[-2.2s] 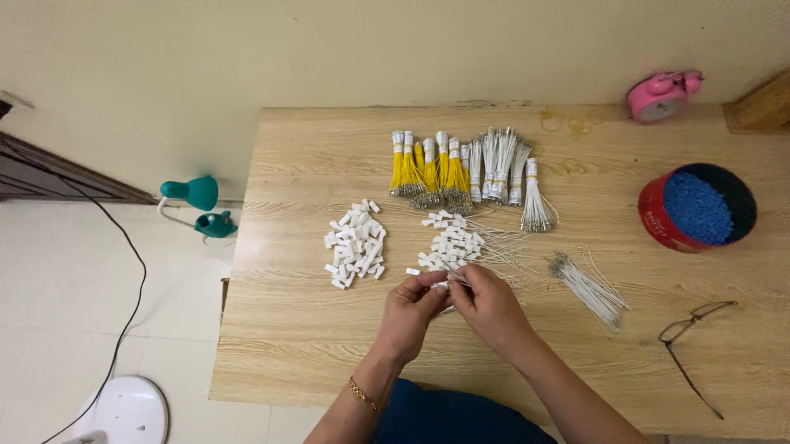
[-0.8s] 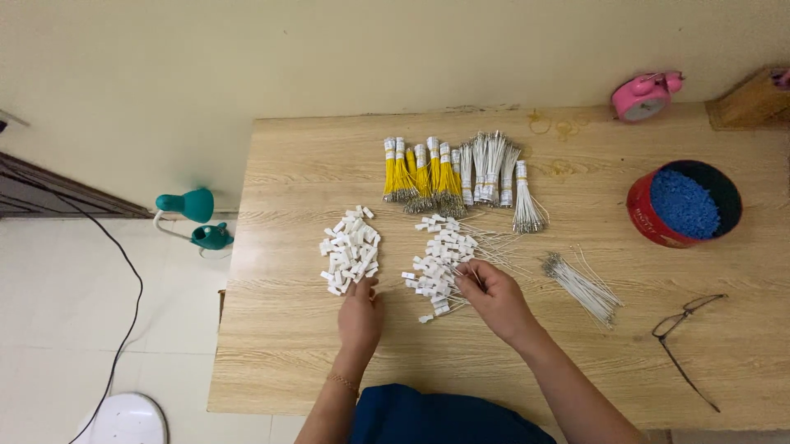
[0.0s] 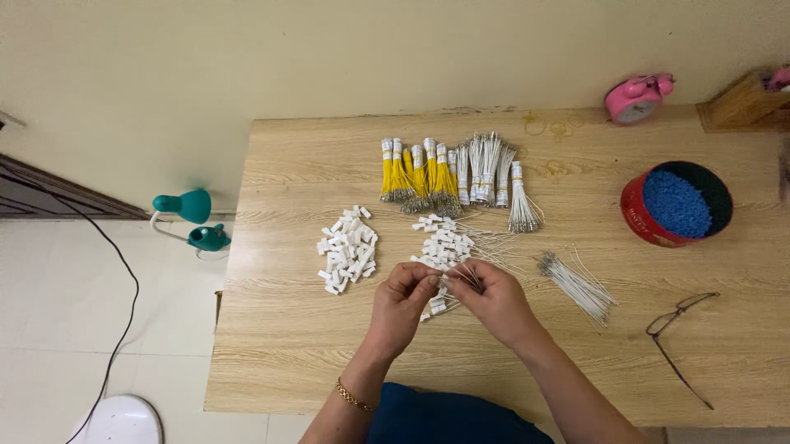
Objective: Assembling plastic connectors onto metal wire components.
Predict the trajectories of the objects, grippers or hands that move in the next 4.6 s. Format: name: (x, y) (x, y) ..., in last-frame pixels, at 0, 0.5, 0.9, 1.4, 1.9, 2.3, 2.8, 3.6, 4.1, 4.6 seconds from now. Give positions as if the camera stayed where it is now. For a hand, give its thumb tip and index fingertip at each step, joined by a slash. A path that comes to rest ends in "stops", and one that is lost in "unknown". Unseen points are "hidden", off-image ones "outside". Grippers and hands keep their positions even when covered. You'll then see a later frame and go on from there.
small bunch of white wires with metal terminals: (467, 276) (469, 277) (468, 278) (464, 283) (459, 275) (446, 276) (459, 272) (465, 274) (469, 278) (474, 280)
white plastic connector: (437, 280) (423, 272) (435, 276) (428, 275) (426, 274) (426, 277) hidden hidden hidden hidden
left hand: (434, 280)/(437, 278) (421, 277)/(423, 259) (433, 281)/(441, 267) (423, 275)/(425, 265) (424, 274)/(426, 267) (427, 278)/(428, 272) (371, 283)/(369, 273) (427, 275)/(429, 267) (439, 278)/(444, 277) (422, 275)/(431, 268)

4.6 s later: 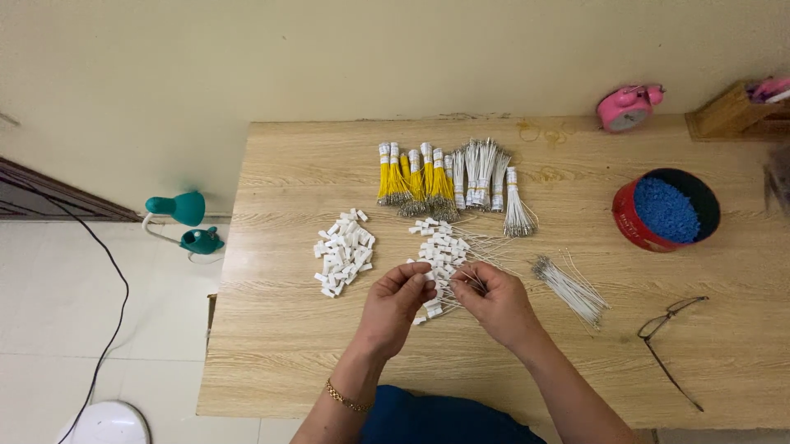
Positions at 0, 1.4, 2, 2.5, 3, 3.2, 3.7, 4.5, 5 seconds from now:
small bunch of white wires with metal terminals: (470, 281) (455, 284) (457, 274) (463, 272) (466, 280) (463, 282) (455, 284) (439, 289) (461, 269)
white plastic connector: hidden hidden hidden (365, 269) (423, 277) (426, 279) (425, 281) (418, 288) hidden
left hand: (419, 276)/(427, 269) (428, 286)/(433, 281) (357, 277)/(353, 269) (372, 273)/(368, 268) (423, 284)/(422, 271) (425, 285)/(427, 274) (424, 287)/(426, 277) (421, 293)/(423, 280) (372, 273)/(374, 266)
right hand: (454, 287)/(454, 283) (446, 289)/(451, 291) (454, 281)/(447, 270) (454, 277)/(449, 272) (448, 284)/(448, 282) (449, 285)/(448, 284) (446, 286)/(450, 289) (437, 296)/(439, 297) (457, 274)/(461, 269)

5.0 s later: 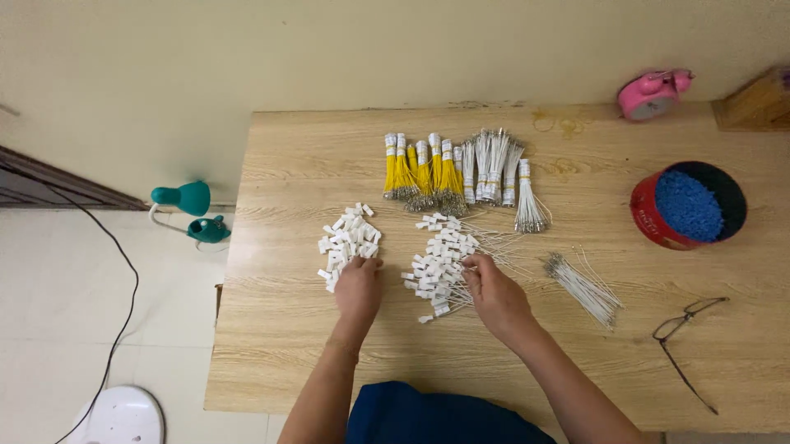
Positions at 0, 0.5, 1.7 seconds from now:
small bunch of white wires with metal terminals: (469, 268) (466, 282) (464, 285)
left hand: (378, 270)/(379, 262) (413, 268)/(429, 269) (415, 266)/(428, 271)
right hand: (465, 273)/(469, 268) (454, 286)/(454, 281) (453, 287)/(458, 283)

